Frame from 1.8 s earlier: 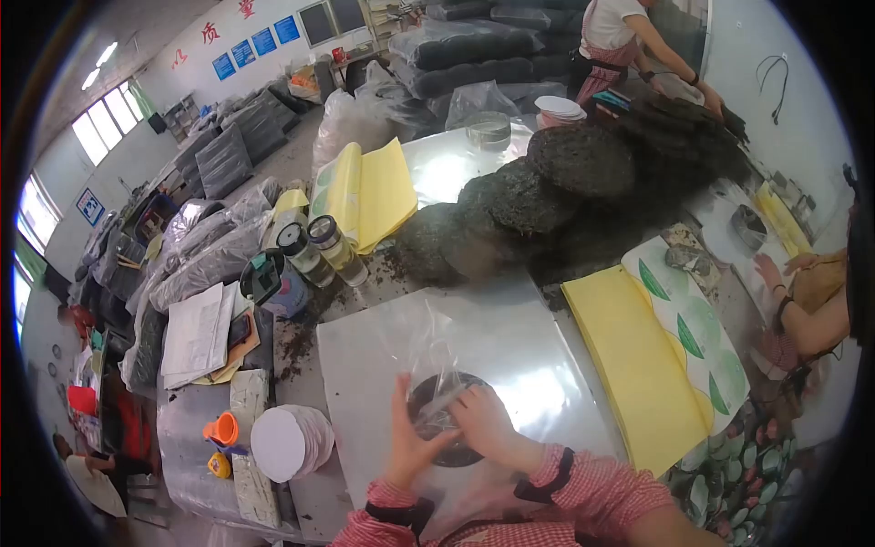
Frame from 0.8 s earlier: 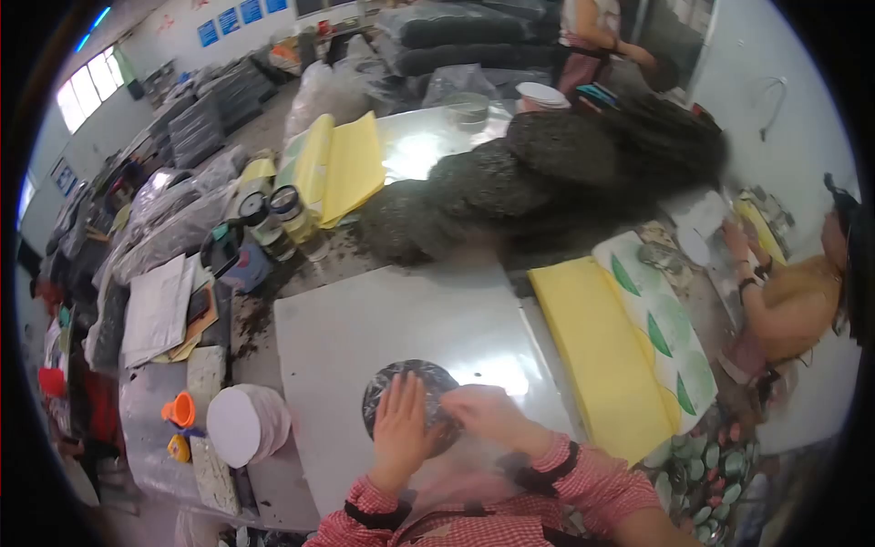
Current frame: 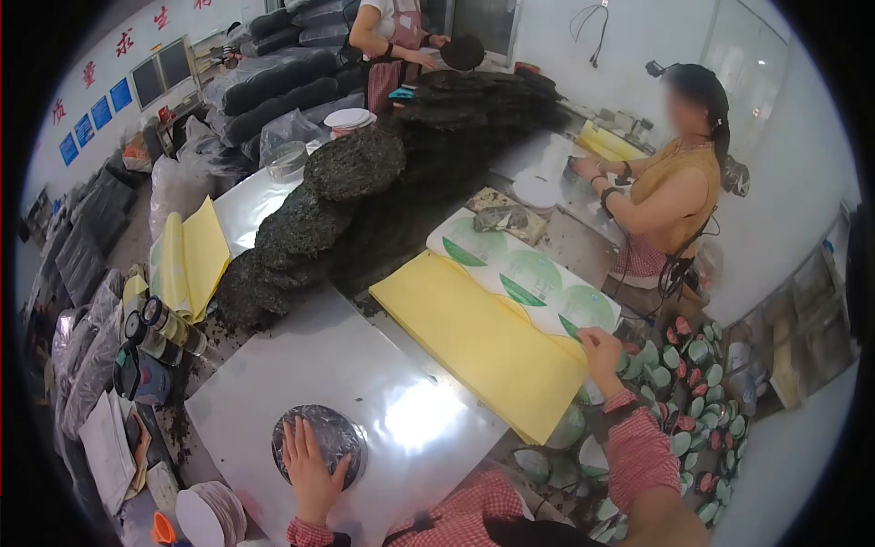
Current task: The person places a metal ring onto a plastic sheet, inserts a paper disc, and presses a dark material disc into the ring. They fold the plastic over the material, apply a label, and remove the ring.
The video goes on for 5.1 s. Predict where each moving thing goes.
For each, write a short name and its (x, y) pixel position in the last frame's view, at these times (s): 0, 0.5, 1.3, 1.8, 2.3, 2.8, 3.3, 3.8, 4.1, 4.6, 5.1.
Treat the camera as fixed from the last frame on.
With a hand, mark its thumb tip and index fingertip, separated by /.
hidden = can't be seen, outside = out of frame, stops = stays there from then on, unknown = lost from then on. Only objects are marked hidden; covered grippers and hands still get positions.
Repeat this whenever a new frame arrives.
metal ring: (319, 449) (319, 449) (319, 449) (324, 448) (327, 502) (335, 489) (304, 433) (297, 442) stops
dark material disc: hidden hidden hidden hidden (215, 282) (215, 282) (215, 282) (215, 282) (226, 280) (237, 277) (257, 288)
clear plastic sheet: hidden hidden hidden hidden (300, 440) (322, 434) (325, 434) stops
white paper disc: hidden hidden hidden hidden (200, 524) (200, 524) (200, 524) (203, 525) (201, 524) (292, 434) (306, 439)
round green label: (588, 312) (606, 310) (295, 457) (312, 448) hidden hidden hidden hidden hidden hidden hidden
label backing sheet: (524, 273) (481, 285) stops
left hand: (347, 459)/(304, 424) (345, 458)/(303, 425) (346, 463)/(320, 435) (301, 476)/(281, 452) (310, 537)/(281, 519) outside outside (229, 536)/(215, 526) (226, 533)/(210, 527) (291, 447)/(288, 436) (218, 362)/(202, 358)
right hand: (580, 335)/(586, 326) (623, 305)/(624, 306) (318, 478)/(303, 439) (321, 482)/(293, 458) (316, 520)/(294, 509) (389, 510)/(362, 488) (362, 463)/(350, 445) (279, 263)/(285, 262) (247, 245)/(265, 247) (264, 236)/(267, 242) (308, 260)/(308, 252)

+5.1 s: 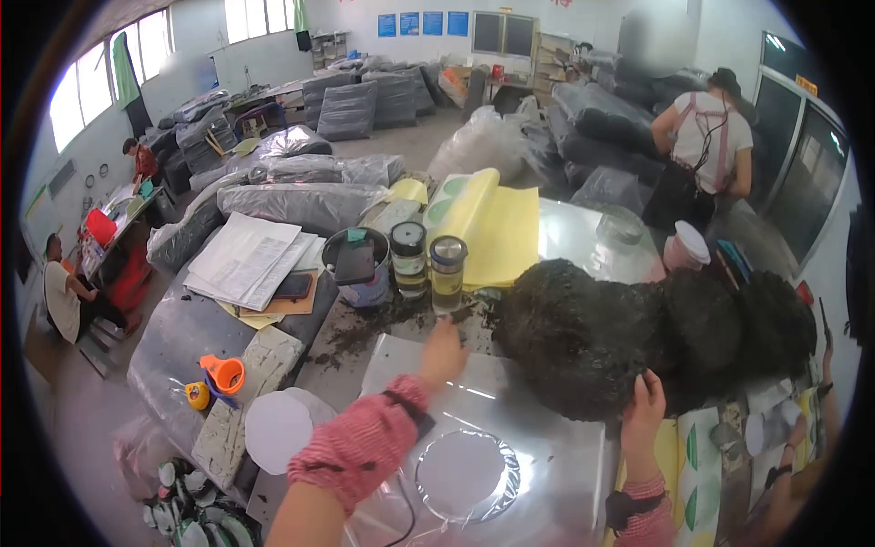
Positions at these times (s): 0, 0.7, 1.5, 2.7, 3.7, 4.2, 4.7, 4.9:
dark material disc: (585, 356) (464, 478) (471, 484) stops
clear plastic sheet: (472, 458) (472, 458) (472, 458) (459, 476) (471, 485) stops
round green label: hidden hidden hidden hidden (706, 502) (705, 502) (574, 528) (469, 493)
label backing sheet: (700, 479) (700, 479) (700, 479) (700, 479) (706, 498) (704, 498) (696, 513) (696, 513)
left hand: (459, 347)/(444, 326) (444, 505)/(443, 439) (348, 487)/(334, 465) (468, 501)/(471, 467) (490, 514)/(493, 477) (468, 499)/(494, 479) (493, 511)/(486, 469) (483, 523)/(492, 496)
right hand: (640, 376)/(640, 365) (473, 508)/(491, 449) (573, 513)/(607, 497) (481, 481)/(484, 478) (681, 519)/(692, 512) (690, 511)/(694, 511) (586, 525)/(598, 510) (479, 540)/(495, 518)

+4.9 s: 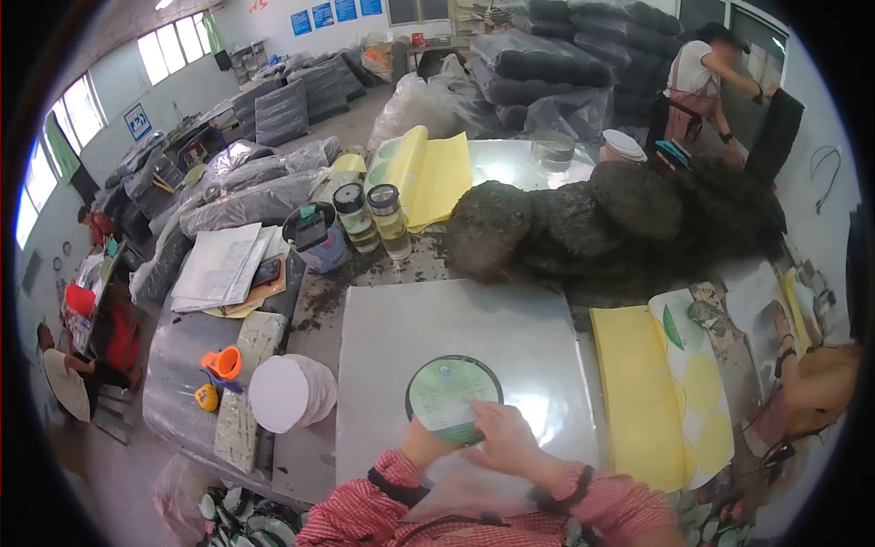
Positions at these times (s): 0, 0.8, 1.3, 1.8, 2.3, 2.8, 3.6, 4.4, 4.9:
metal ring: (454, 401) (492, 438) (440, 461) (400, 527) (466, 401) stops
dark material disc: hidden (636, 198) (636, 198) (636, 198) (636, 198) (636, 198) (551, 328) (468, 389) (467, 394)
white paper disc: hidden (279, 394) (279, 394) (279, 394) (279, 394) (279, 392) (461, 381) hidden hidden
left hand: (476, 431)/(476, 401) (445, 451)/(441, 418) (378, 506)/(372, 500) (371, 507)/(370, 501) (379, 508)/(377, 504) (297, 421)/(292, 405) (442, 421)/(446, 413) (469, 415)/(457, 364) (463, 410)/(462, 368)
right hand: (473, 443)/(482, 418) (456, 396)/(460, 362) (448, 470)/(447, 447) (452, 532)/(439, 498) (479, 457)/(487, 418) (645, 248)/(647, 222) (593, 349)/(584, 345) (455, 424)/(464, 364) (458, 423)/(459, 372)

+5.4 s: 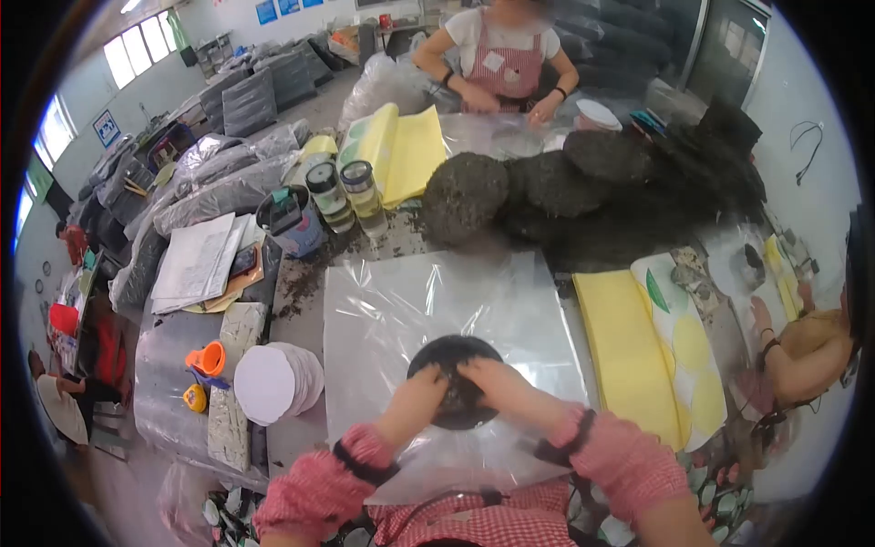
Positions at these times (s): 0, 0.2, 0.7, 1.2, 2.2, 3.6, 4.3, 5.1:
metal ring: (458, 384) (458, 384) (458, 384) (458, 384) (458, 384) (458, 384) (501, 417) (442, 467)
round green label: hidden (666, 286) (666, 286) (666, 286) (666, 286) (442, 387) (440, 385) hidden
left hand: (439, 405)/(442, 380) (359, 434)/(335, 407) (367, 447)/(365, 432) (456, 397)/(445, 394) (469, 405)/(458, 366) (471, 417)/(467, 383) (453, 434)/(448, 398) (376, 486)/(375, 481)
right hand: (478, 390)/(470, 366) (561, 396)/(578, 369) (525, 430)/(542, 391) (498, 391)/(520, 349) (544, 351)/(545, 336) (444, 412)/(449, 358) (448, 391)/(460, 343) (478, 489)/(480, 471)

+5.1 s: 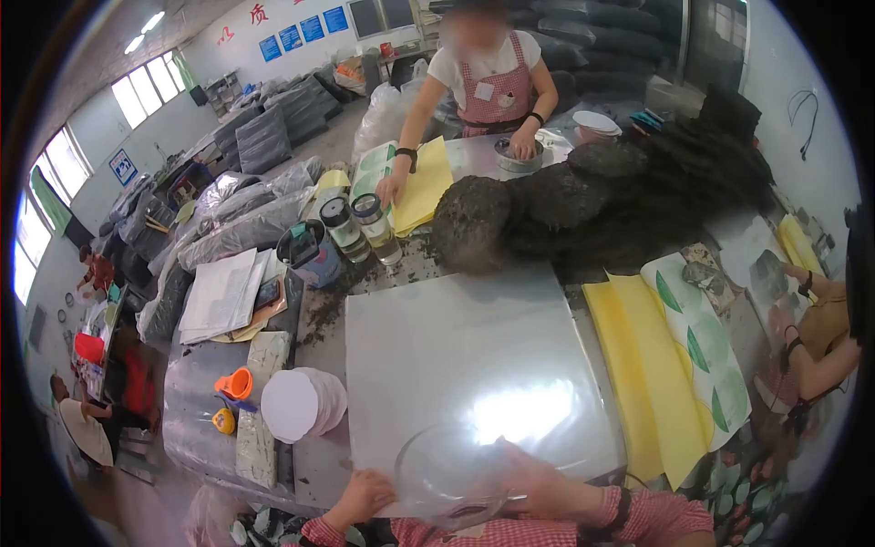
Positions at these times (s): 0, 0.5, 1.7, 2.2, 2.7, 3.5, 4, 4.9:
metal ring: (454, 476) (459, 387) stops
dark material disc: hidden hidden (459, 366) (464, 373) (462, 377) (458, 388) stops
clear plastic sheet: (473, 390) (463, 389) (468, 386) (468, 386) (468, 386) (462, 383) (456, 359) (457, 384)
left hand: (396, 499)/(395, 494) (373, 469)/(371, 459) (445, 414)/(431, 373) (456, 398)/(443, 343) (456, 408)/(453, 367) (448, 431)/(430, 412) (413, 383)/(402, 368) (454, 396)/(450, 376)
right hand: (493, 498)/(494, 481) (498, 464)/(499, 440) (483, 419)/(478, 371) (468, 363)/(468, 346) (474, 392)/(469, 368) (526, 423)/(543, 380) (442, 387)/(451, 361) (451, 401)/(452, 387)

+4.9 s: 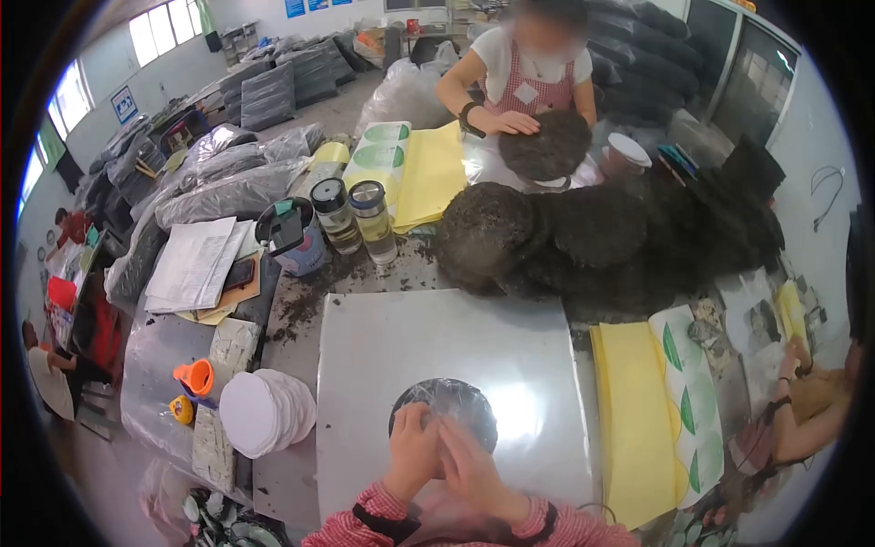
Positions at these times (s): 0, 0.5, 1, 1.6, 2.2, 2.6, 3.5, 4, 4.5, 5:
metal ring: (443, 427) (443, 427) (443, 427) (443, 427) (443, 427) (443, 427) (467, 467) (501, 487) stops
round green label: (706, 462) (706, 462) (711, 462) (729, 484) (444, 428) (441, 438) hidden hidden hidden hidden
left hand: (440, 436)/(439, 415) (453, 439)/(450, 407) (453, 436)/(453, 407) (449, 438)/(450, 408) (464, 452)/(465, 423) (386, 440)/(383, 419) (413, 474)/(405, 455) (354, 527)/(348, 519) (363, 525)/(357, 520) (356, 529)/(353, 517)
right hand: (439, 448)/(441, 433) (659, 446)/(664, 440) (698, 474)/(704, 471) (728, 499)/(727, 498) (461, 465)/(458, 425) (416, 468)/(401, 427) (649, 432)/(653, 423) (503, 502)/(509, 469) (630, 424)/(626, 422) (639, 420)/(659, 412)

